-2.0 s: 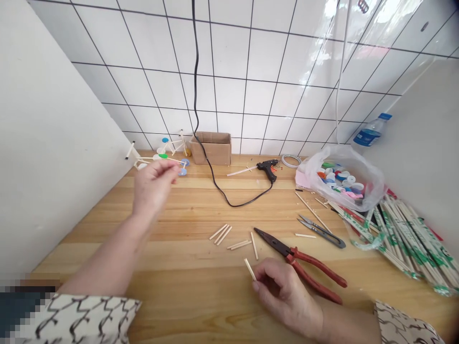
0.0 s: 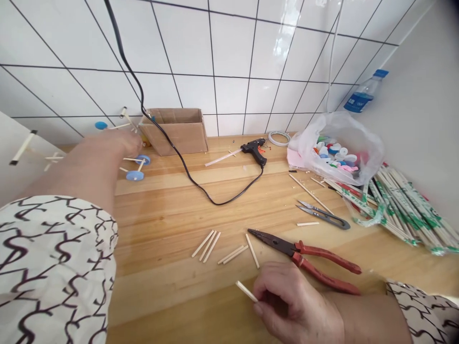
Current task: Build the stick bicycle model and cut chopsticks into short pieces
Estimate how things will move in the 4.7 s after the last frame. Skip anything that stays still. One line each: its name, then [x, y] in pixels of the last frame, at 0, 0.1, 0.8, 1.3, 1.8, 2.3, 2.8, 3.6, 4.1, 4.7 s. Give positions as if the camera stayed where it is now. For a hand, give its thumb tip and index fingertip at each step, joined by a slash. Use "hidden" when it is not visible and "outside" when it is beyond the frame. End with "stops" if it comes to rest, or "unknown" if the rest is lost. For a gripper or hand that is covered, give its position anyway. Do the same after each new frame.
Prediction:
short wooden stick: [246, 291] [246, 291] [246, 289] [246, 288] [248, 255] [247, 254] [299, 216] [307, 211] [299, 211] [297, 208]
short wooden stick: [252, 250] [252, 250] [252, 250] [252, 250] [252, 250] [253, 252] [305, 214] [312, 207] [305, 210] [303, 206]
short wooden stick: hidden hidden hidden hidden [169, 201] hidden hidden [308, 223] [299, 224] [299, 224]
right hand: [262, 308]/[262, 315] [262, 308]/[263, 315] [261, 307]/[261, 312] [261, 307]/[263, 312] [262, 276]/[262, 279] [263, 269]/[263, 263] [316, 226]/[311, 229] [320, 216]/[316, 219] [313, 219]/[313, 225] [312, 215]/[312, 220]

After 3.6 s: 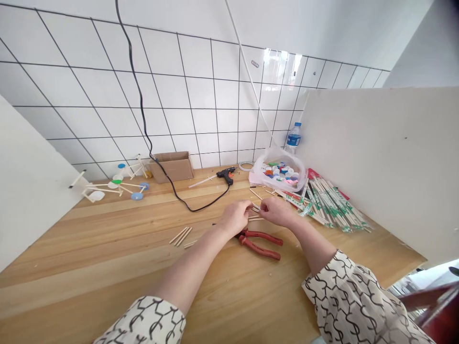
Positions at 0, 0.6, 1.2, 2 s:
short wooden stick: [256, 209] [248, 209] [250, 209] [245, 199]
short wooden stick: [257, 205] [249, 206] [251, 206] [248, 194]
left hand: [249, 213]/[255, 211] [180, 227]/[181, 232] [192, 231]/[196, 237] [178, 230]/[178, 235]
right hand: [264, 212]/[263, 215] [257, 213]/[258, 218] [260, 212]/[261, 217] [247, 206]/[250, 212]

